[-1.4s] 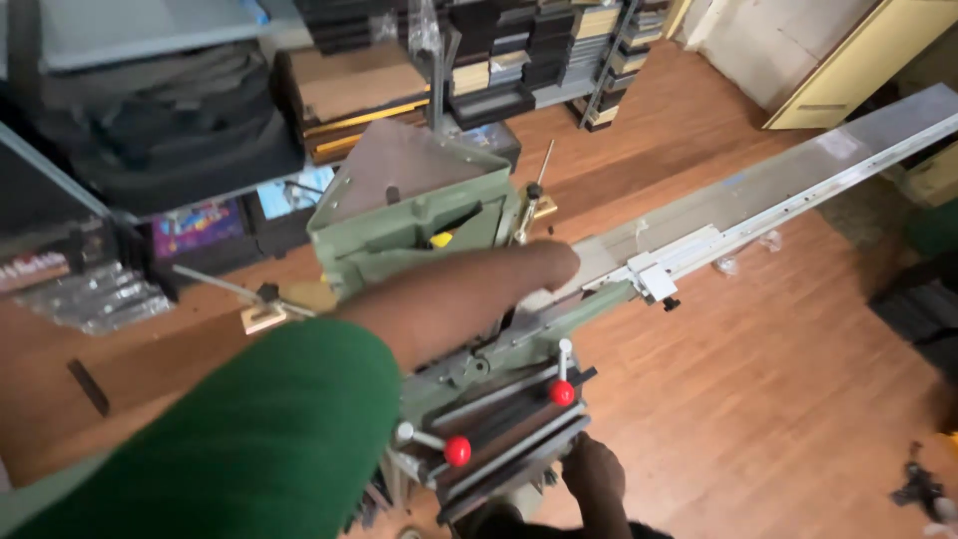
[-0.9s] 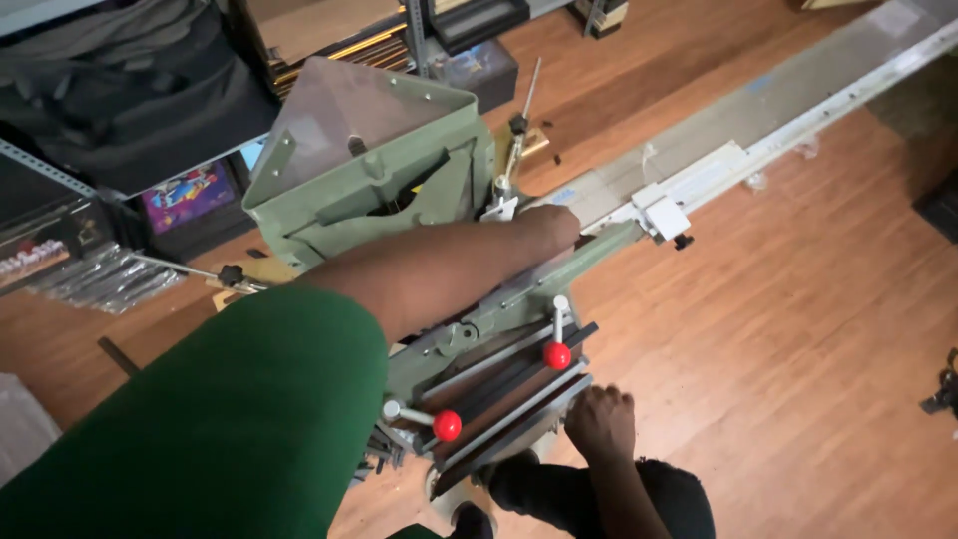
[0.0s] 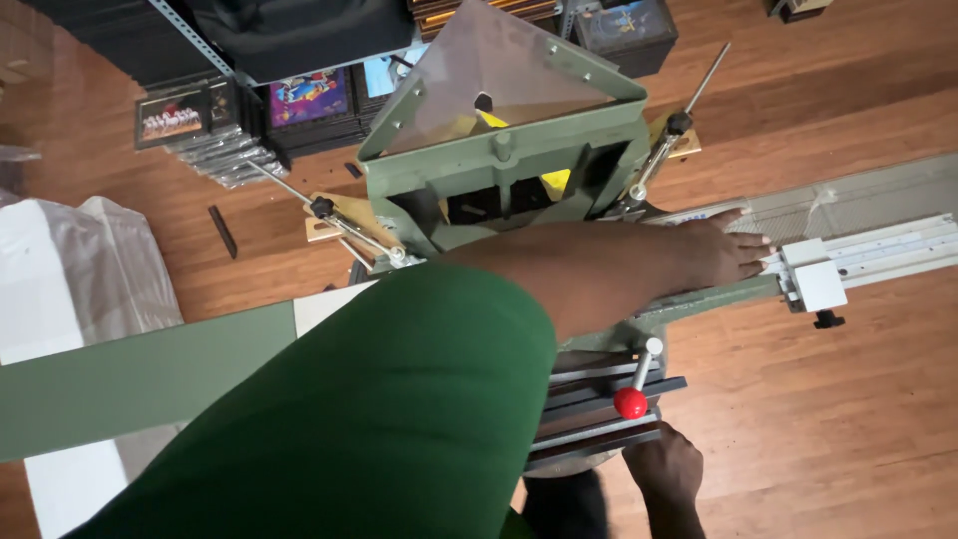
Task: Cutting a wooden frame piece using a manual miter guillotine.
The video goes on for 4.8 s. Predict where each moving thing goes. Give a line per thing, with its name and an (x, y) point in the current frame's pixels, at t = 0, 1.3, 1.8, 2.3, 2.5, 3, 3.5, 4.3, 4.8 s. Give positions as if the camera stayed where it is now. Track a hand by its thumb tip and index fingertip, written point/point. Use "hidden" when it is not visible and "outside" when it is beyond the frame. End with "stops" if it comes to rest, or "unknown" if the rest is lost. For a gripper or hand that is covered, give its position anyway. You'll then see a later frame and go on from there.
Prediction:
dark wooden frame piece: (666, 295) (682, 287) (669, 281) (667, 287) (669, 287) (669, 270) (653, 277) outside hidden
bunch of dark frame moulding strips: (591, 407) (591, 407) (591, 407) (591, 407) (591, 407) (591, 407) (591, 407) (552, 461) (592, 485)
left hand: (731, 274)/(759, 267) (721, 272)/(757, 253) (724, 261)/(751, 246) (713, 255)/(744, 241) (718, 255)/(745, 241) (692, 246)/(690, 243) (719, 180)/(709, 179) (595, 488)/(598, 457) (613, 520)/(620, 440)
right hand: (641, 433)/(645, 432) (643, 414)/(659, 411) (643, 403)/(655, 397) (659, 379)/(657, 369) (659, 376)/(656, 366) (651, 419)/(655, 426) (646, 422)/(651, 422) (651, 488)/(628, 479) (638, 491)/(607, 461)

